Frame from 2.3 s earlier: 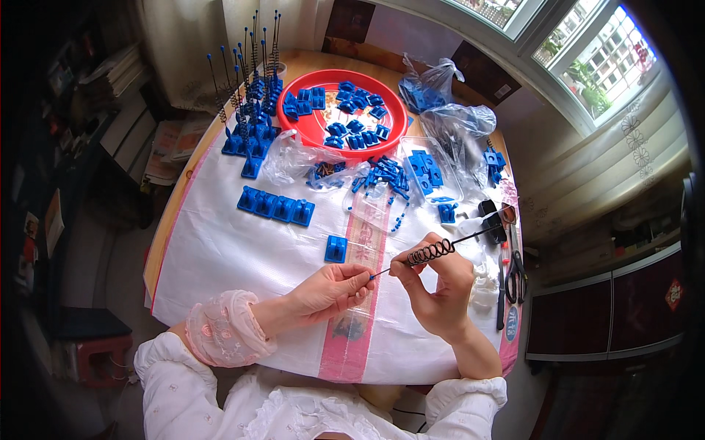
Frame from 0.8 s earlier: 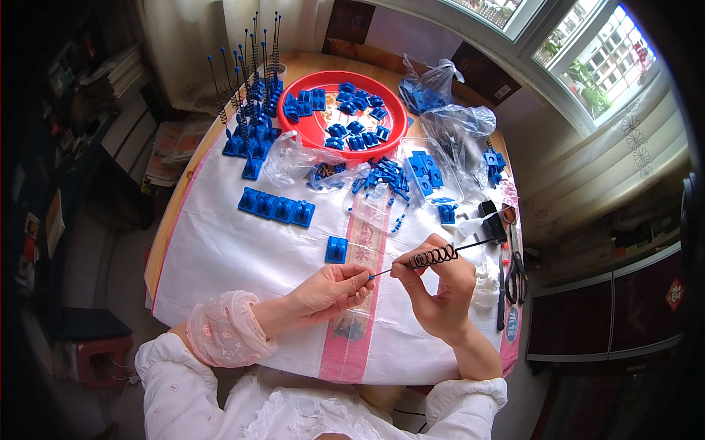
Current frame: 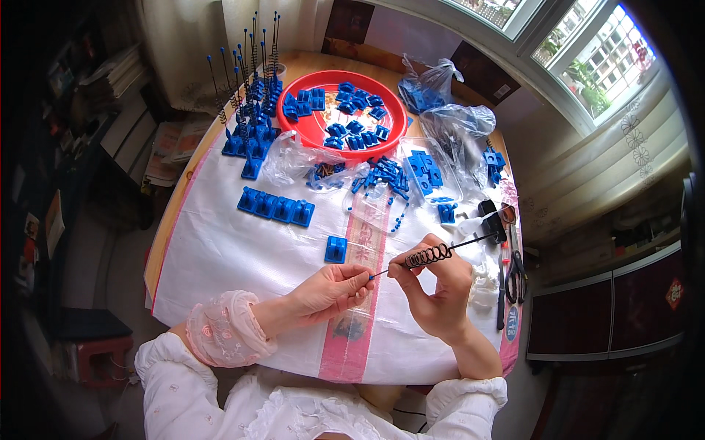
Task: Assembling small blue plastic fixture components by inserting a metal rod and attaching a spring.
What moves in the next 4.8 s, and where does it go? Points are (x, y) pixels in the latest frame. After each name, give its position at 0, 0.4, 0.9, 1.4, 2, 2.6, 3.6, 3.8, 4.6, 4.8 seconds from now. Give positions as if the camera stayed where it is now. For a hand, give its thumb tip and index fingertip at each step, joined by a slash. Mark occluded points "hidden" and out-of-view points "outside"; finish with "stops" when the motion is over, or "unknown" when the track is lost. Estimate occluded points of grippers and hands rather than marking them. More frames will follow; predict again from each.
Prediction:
black coiled spring rod with blue tip: (428, 255) (425, 257) (410, 259) (399, 240) (410, 240) (406, 241) (400, 232) (399, 228) (396, 232) (397, 234)
left hand: (364, 274)/(373, 275) (363, 273)/(373, 275) (360, 269)/(371, 271) (348, 258)/(376, 262) (346, 272)/(377, 258) (343, 274)/(374, 259) (342, 273)/(373, 261) (341, 271)/(373, 261) (338, 263)/(373, 261) (337, 262)/(373, 261)
right hand: (393, 268)/(396, 264) (391, 269)/(394, 265) (388, 267)/(390, 265) (391, 254)/(393, 250) (395, 250)/(397, 250) (391, 253)/(395, 251) (388, 248)/(393, 247) (387, 245)/(393, 245) (386, 248)/(393, 250) (386, 249)/(393, 251)

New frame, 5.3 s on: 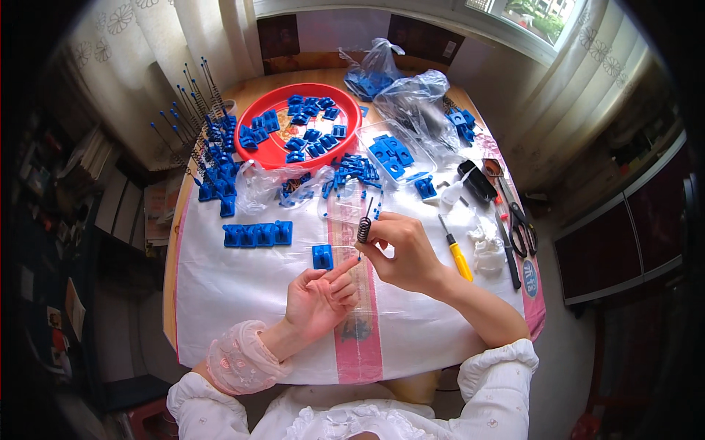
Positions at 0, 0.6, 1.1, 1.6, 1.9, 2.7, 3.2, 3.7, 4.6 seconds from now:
left hand: (324, 270)/(361, 258) (324, 270)/(362, 259) (324, 268)/(362, 259) (323, 268)/(362, 261) (324, 268)/(361, 258) (342, 279)/(353, 250) (376, 246)/(384, 211) (371, 227)/(381, 213) (372, 231)/(374, 228)

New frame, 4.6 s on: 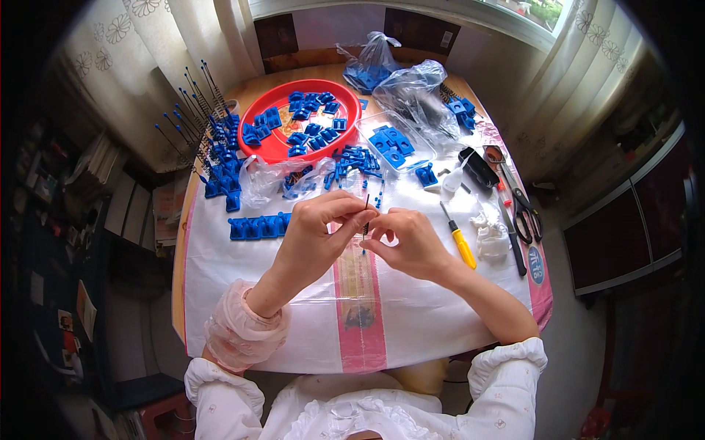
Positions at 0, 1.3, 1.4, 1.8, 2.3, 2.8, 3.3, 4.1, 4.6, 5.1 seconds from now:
small crumpled white tissue: (487, 217) (487, 194) (479, 215) (393, 246) (383, 253) (383, 253) (384, 255) (381, 257) (378, 252) (377, 252)
right hand: (367, 242)/(372, 234) (486, 208)/(490, 197) (458, 216)/(465, 209) (384, 249)/(386, 239) (374, 255)/(376, 247) (373, 255)/(375, 247) (373, 256)/(376, 249) (372, 259)/(373, 252) (374, 253)/(373, 245) (374, 253)/(372, 244)

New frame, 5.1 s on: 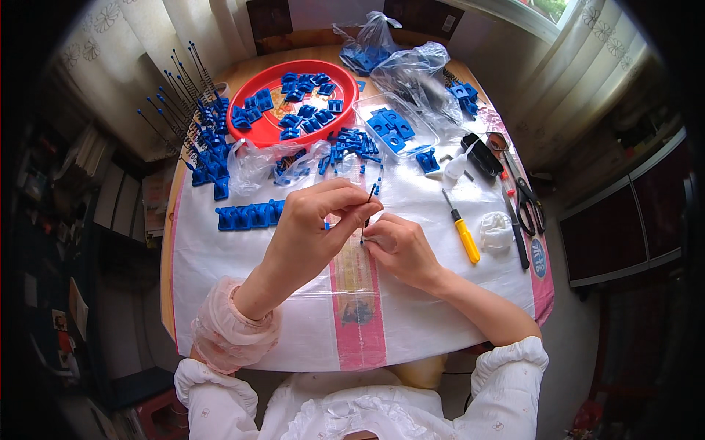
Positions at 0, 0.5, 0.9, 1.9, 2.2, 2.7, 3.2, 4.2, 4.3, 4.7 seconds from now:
black coiled spring rod with blue tip: (365, 220) (366, 220) (366, 219) (366, 220) (366, 220) (364, 220) (364, 220) (364, 219) (366, 221) (435, 175)
small crumpled white tissue: (376, 242) (381, 244) (381, 247) (379, 242) (381, 239) (518, 181) (496, 194) (503, 196) stops
right hand: (372, 243)/(370, 234) (373, 246)/(375, 238) (373, 249)/(375, 241) (375, 246)/(376, 240) (374, 244)/(376, 238) (503, 178)/(505, 170) (495, 192)/(502, 188) (363, 229)/(362, 223) (365, 228)/(365, 223) (414, 200)/(417, 198)

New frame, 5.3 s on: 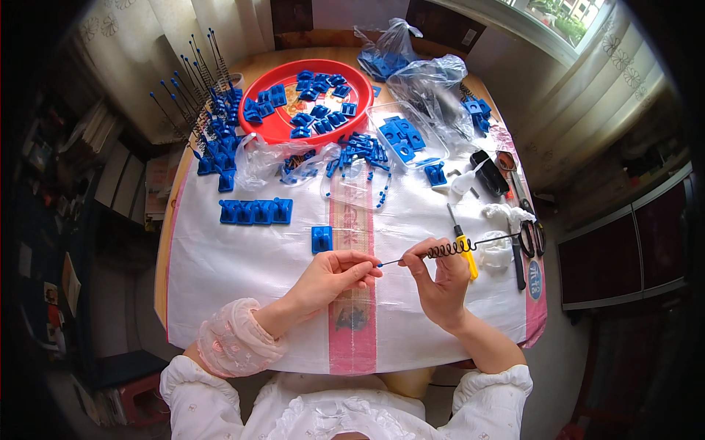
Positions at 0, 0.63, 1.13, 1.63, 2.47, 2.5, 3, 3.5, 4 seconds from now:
black coiled spring rod with blue tip: (451, 249) (436, 258) (415, 261) (397, 276) (443, 248) (451, 242) (394, 244) (378, 288) (394, 260)
left hand: (368, 264)/(379, 261) (369, 267)/(377, 268) (367, 267)/(379, 267) (365, 267)/(381, 263) (370, 271)/(384, 265) (370, 272)/(384, 266) (346, 252)/(356, 233) (336, 260)/(355, 241) (356, 265)/(360, 255)
right hand: (405, 256)/(410, 255) (395, 262)/(404, 264) (390, 265)/(398, 267) (389, 272)/(395, 271) (407, 254)/(417, 259) (411, 250)/(420, 254) (392, 289)/(405, 286) (405, 326)/(418, 316) (419, 261)/(429, 274)

